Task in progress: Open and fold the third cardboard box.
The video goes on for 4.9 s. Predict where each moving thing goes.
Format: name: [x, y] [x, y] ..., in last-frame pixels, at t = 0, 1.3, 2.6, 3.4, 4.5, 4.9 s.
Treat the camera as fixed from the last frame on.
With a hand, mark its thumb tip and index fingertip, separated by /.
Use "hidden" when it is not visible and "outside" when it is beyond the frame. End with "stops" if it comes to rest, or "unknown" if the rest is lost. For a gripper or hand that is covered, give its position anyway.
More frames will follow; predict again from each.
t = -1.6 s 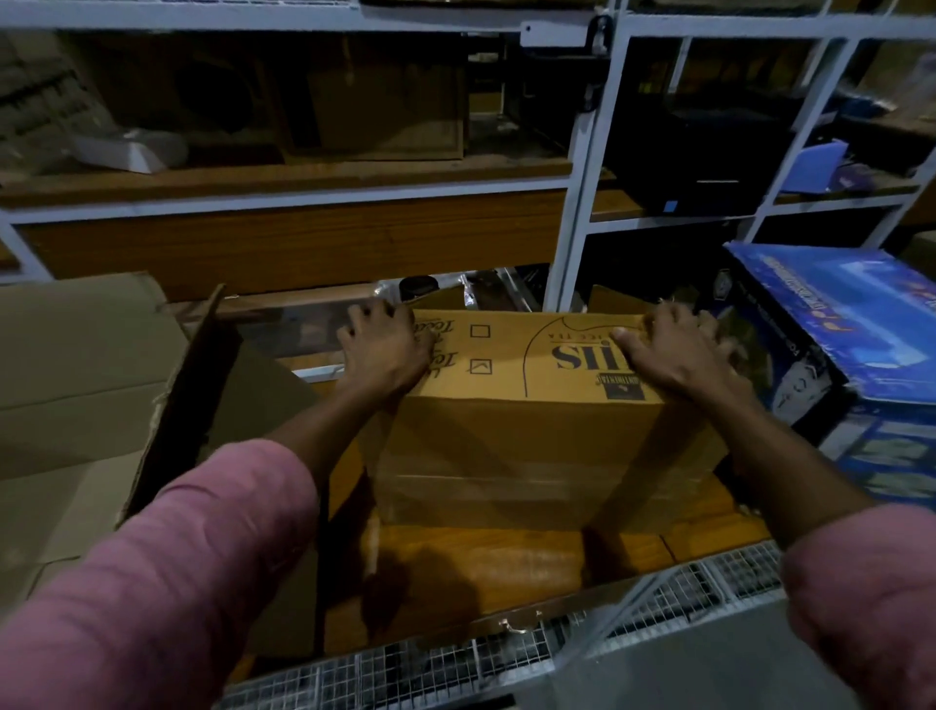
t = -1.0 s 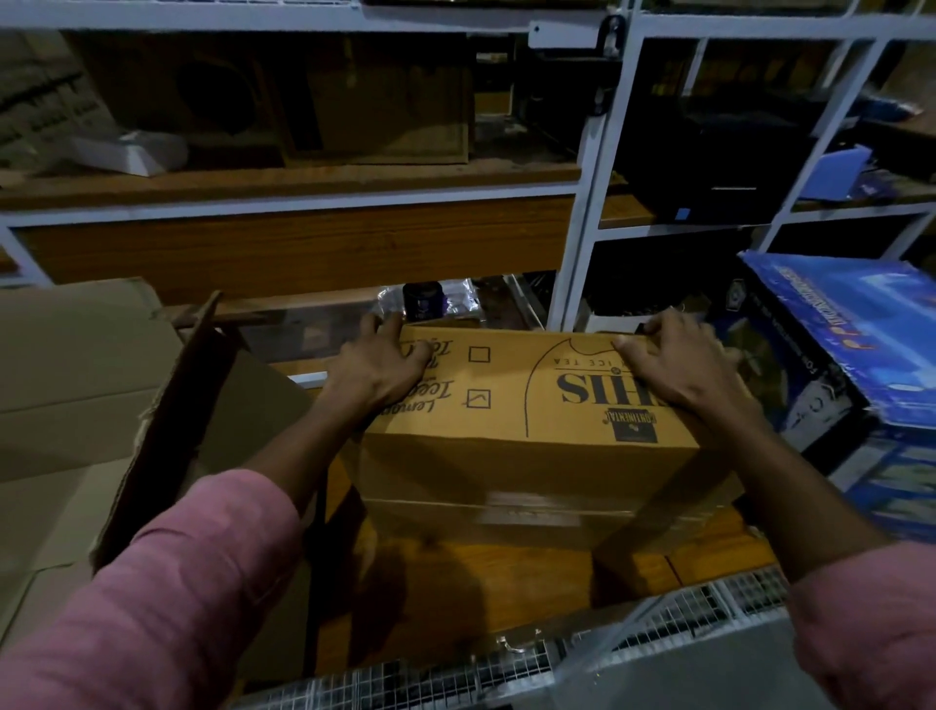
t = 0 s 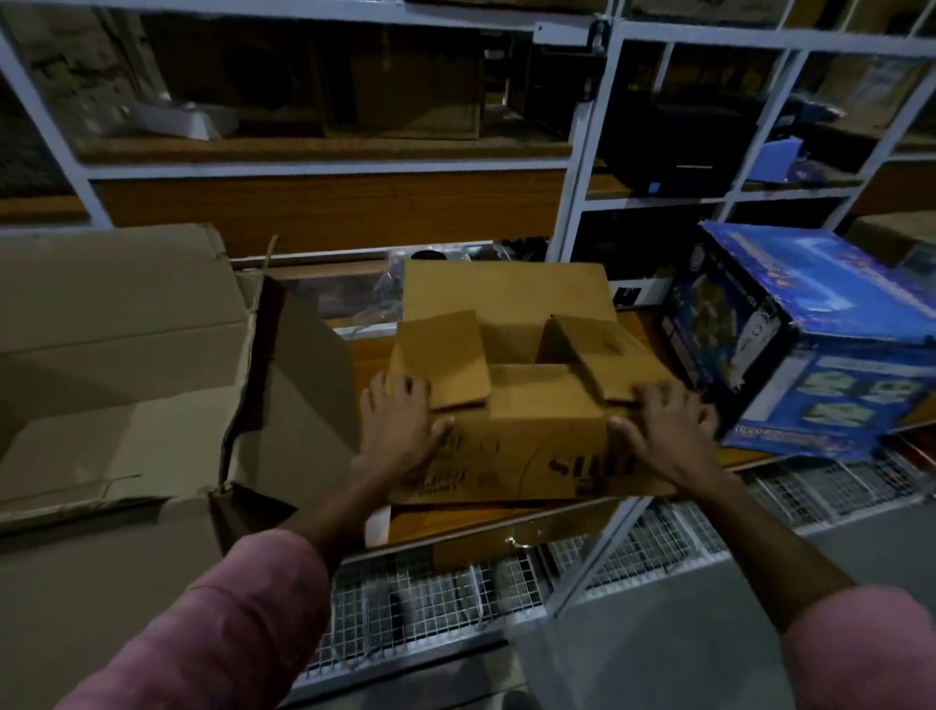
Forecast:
yellow-brown iced tea cardboard box: [519, 395] [526, 375] [544, 388] [542, 371] [542, 371] [564, 370]
left hand: [452, 413]/[423, 387] [500, 412]/[492, 399] [514, 417]/[510, 399] [501, 331]/[476, 288] [505, 349]/[496, 357] [519, 344]/[505, 347]
right hand: [617, 418]/[637, 395] [627, 382]/[644, 366] [668, 384]/[672, 374] [534, 335]/[532, 302] [515, 332]/[510, 326] [526, 397]/[520, 376]

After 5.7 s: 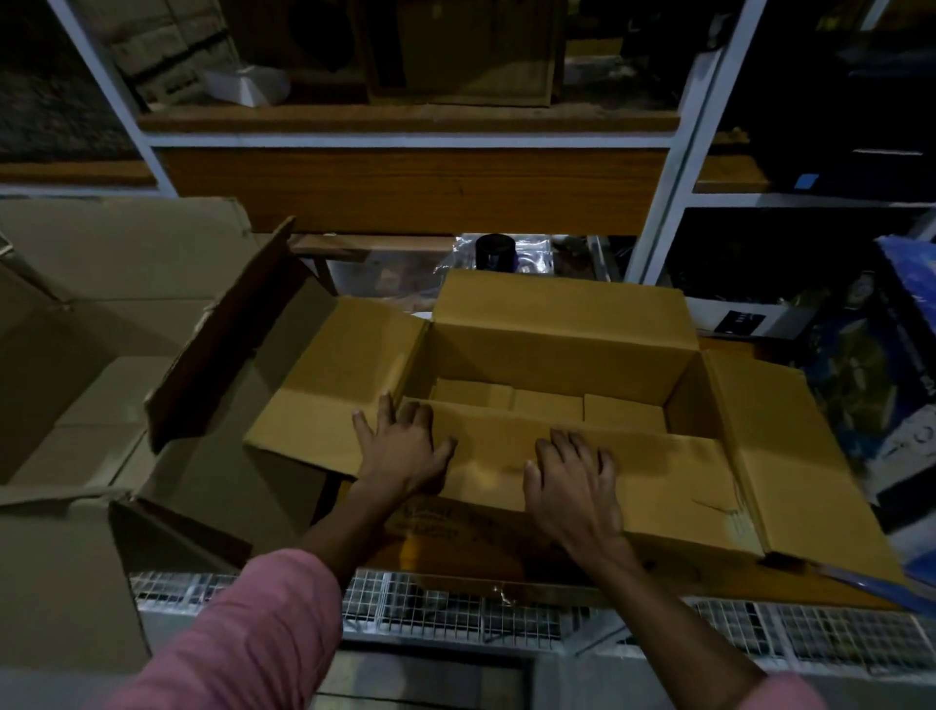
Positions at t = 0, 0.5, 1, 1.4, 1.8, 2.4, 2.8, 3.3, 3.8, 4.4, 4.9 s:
yellow-brown iced tea cardboard box: [563, 425] [552, 411] [526, 446] [514, 463] [530, 445] [532, 458] [536, 453] [534, 435] [522, 352] [74, 152] outside
left hand: [453, 433]/[426, 414] [457, 424]/[428, 391] [466, 403]/[427, 437] [452, 531]/[441, 503] [425, 507]/[429, 488] [426, 558]/[402, 478] [435, 565]/[415, 476] [421, 506]/[390, 467] [350, 443]/[306, 370] outside outside
right hand: [532, 466]/[543, 452] [534, 390]/[543, 409] [543, 415]/[556, 439] [545, 535]/[553, 496] [548, 528]/[552, 508] [630, 579]/[686, 541] [646, 592]/[694, 518] [643, 553]/[692, 530] [731, 563]/[846, 509] [360, 360]/[497, 263] outside/[51, 164]

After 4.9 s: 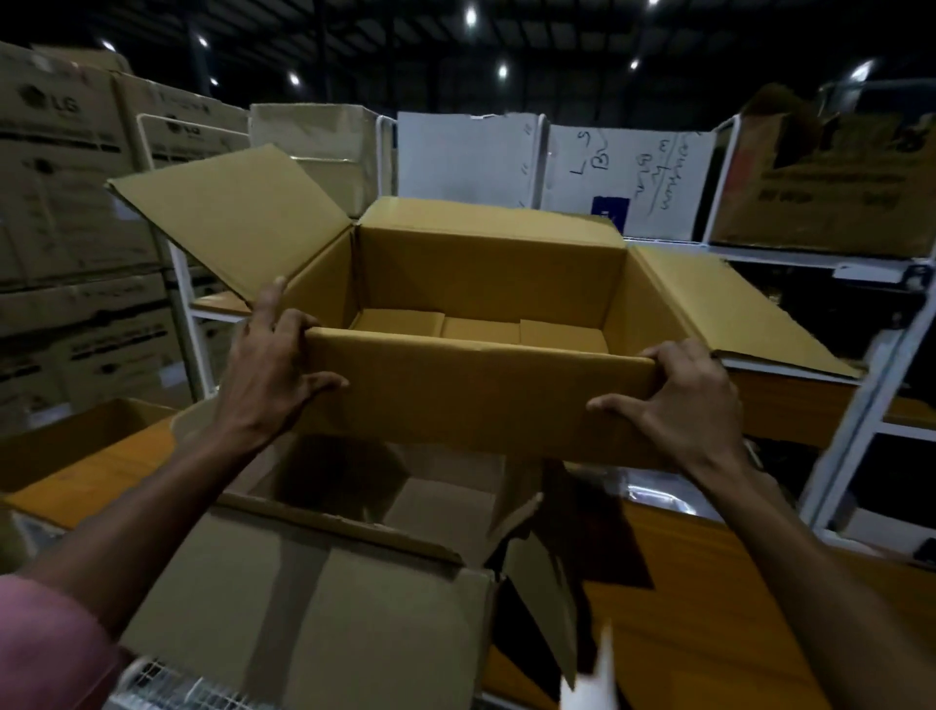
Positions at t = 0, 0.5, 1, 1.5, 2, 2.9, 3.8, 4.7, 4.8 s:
yellow-brown iced tea cardboard box: [486, 322] [402, 353] [408, 405] [396, 419] [391, 438] [400, 469] [411, 462] [416, 475] [416, 473]
left hand: [341, 385]/[312, 327] [251, 400]/[225, 357] [272, 437]/[256, 396] [326, 479]/[332, 394] [286, 509]/[342, 432] [306, 513]/[339, 508] [405, 515]/[448, 474] [469, 539]/[469, 528] [470, 541]/[468, 528]
right hand: [594, 400]/[640, 361] [446, 409]/[497, 370] [434, 438]/[472, 418] [423, 426]/[470, 417] [441, 447]/[470, 446] [432, 505]/[469, 515] [540, 437]/[555, 432] [557, 506]/[574, 470] [550, 507]/[569, 467]

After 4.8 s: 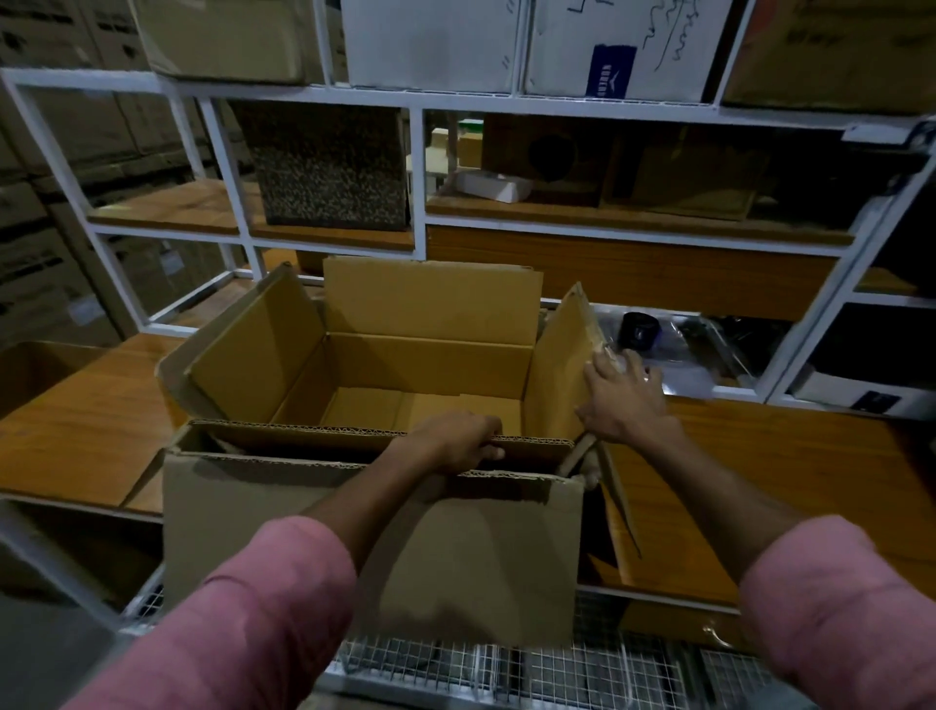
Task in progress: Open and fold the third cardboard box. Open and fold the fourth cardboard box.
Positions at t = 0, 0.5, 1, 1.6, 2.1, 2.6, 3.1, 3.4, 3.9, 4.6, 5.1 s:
yellow-brown iced tea cardboard box: [414, 388] [407, 400] [524, 370] stops
left hand: [501, 449]/[493, 437] [579, 405]/[558, 394] [789, 427]/[773, 381] outside outside outside outside outside outside outside outside
right hand: [572, 406]/[586, 364] [588, 383]/[596, 352] [782, 417]/[787, 398] outside outside outside outside outside outside outside outside

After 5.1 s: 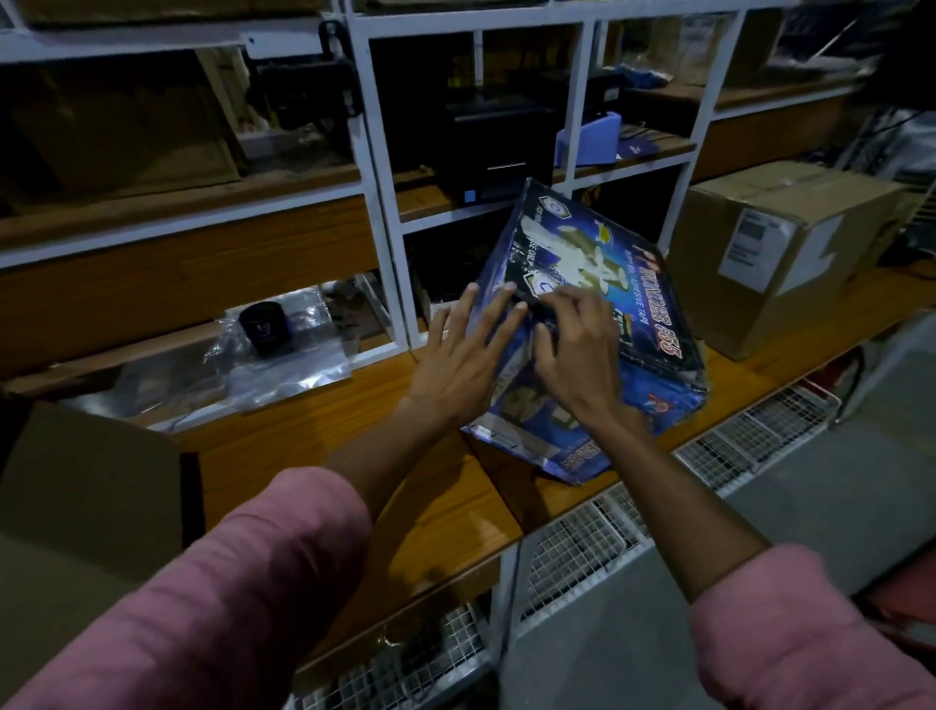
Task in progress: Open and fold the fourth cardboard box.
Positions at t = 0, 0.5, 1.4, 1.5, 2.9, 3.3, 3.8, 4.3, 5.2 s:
blue printed adhesive tape box: [582, 334] [542, 327] [520, 335] [520, 337] [298, 455] [304, 450] [380, 419] [387, 410] [387, 425]
left hand: [494, 364]/[514, 300] [462, 394]/[457, 340] [432, 450]/[425, 414] [440, 445]/[425, 416] [284, 488]/[246, 425] [312, 486]/[277, 419] [390, 453]/[359, 394] [391, 437]/[356, 389] [418, 452]/[402, 438]
right hand: [541, 325]/[550, 296] [484, 396]/[491, 356] [560, 359]/[613, 333] [560, 358]/[624, 329] [425, 447]/[403, 396] [448, 437]/[430, 392] [492, 373]/[486, 369] [396, 351]/[407, 328] [428, 421]/[414, 403]

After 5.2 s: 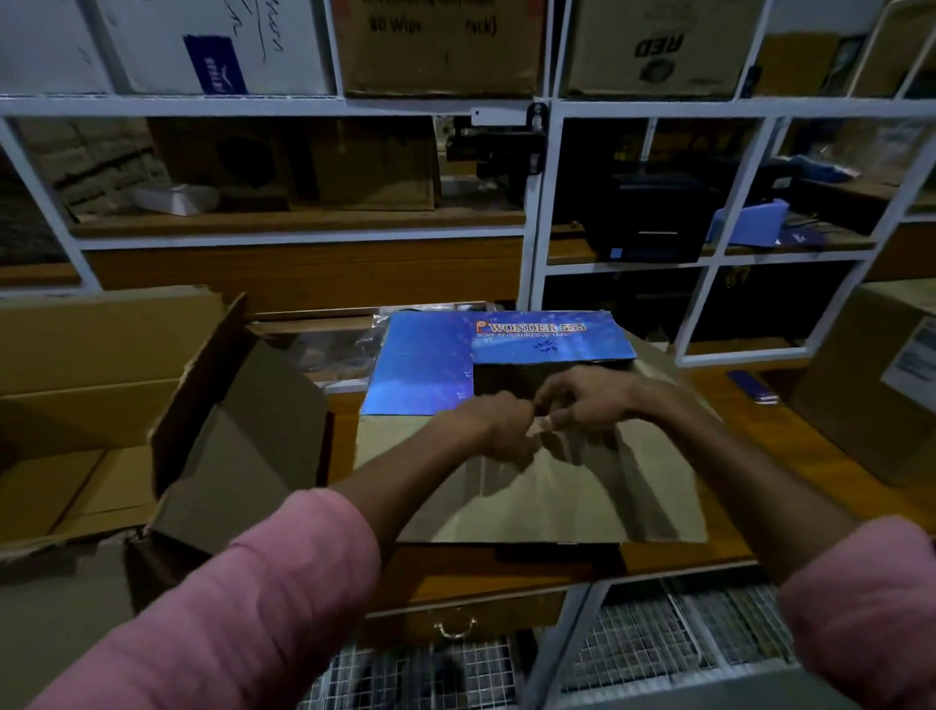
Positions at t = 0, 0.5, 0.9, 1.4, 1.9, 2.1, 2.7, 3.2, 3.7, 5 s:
blue printed adhesive tape box: [512, 417] [515, 414] [516, 418] [511, 421] [471, 447] [464, 450] [474, 442] [493, 446] [472, 442] [458, 451]
left hand: [532, 446]/[520, 432] [546, 439]/[537, 421] [493, 396]/[473, 374] [386, 417]/[386, 418] [336, 431]/[334, 443] [345, 433]/[339, 434] [413, 406]/[407, 379] [424, 363]/[416, 320] [420, 372]/[411, 327] [393, 507]/[358, 436]
right hand: [547, 423]/[537, 407] [552, 450]/[553, 443] [537, 448]/[550, 443] [493, 455]/[508, 443] [464, 470]/[478, 475] [454, 424]/[466, 462] [428, 378]/[442, 329] [459, 350]/[459, 320] [472, 355]/[456, 323] [549, 481]/[587, 425]

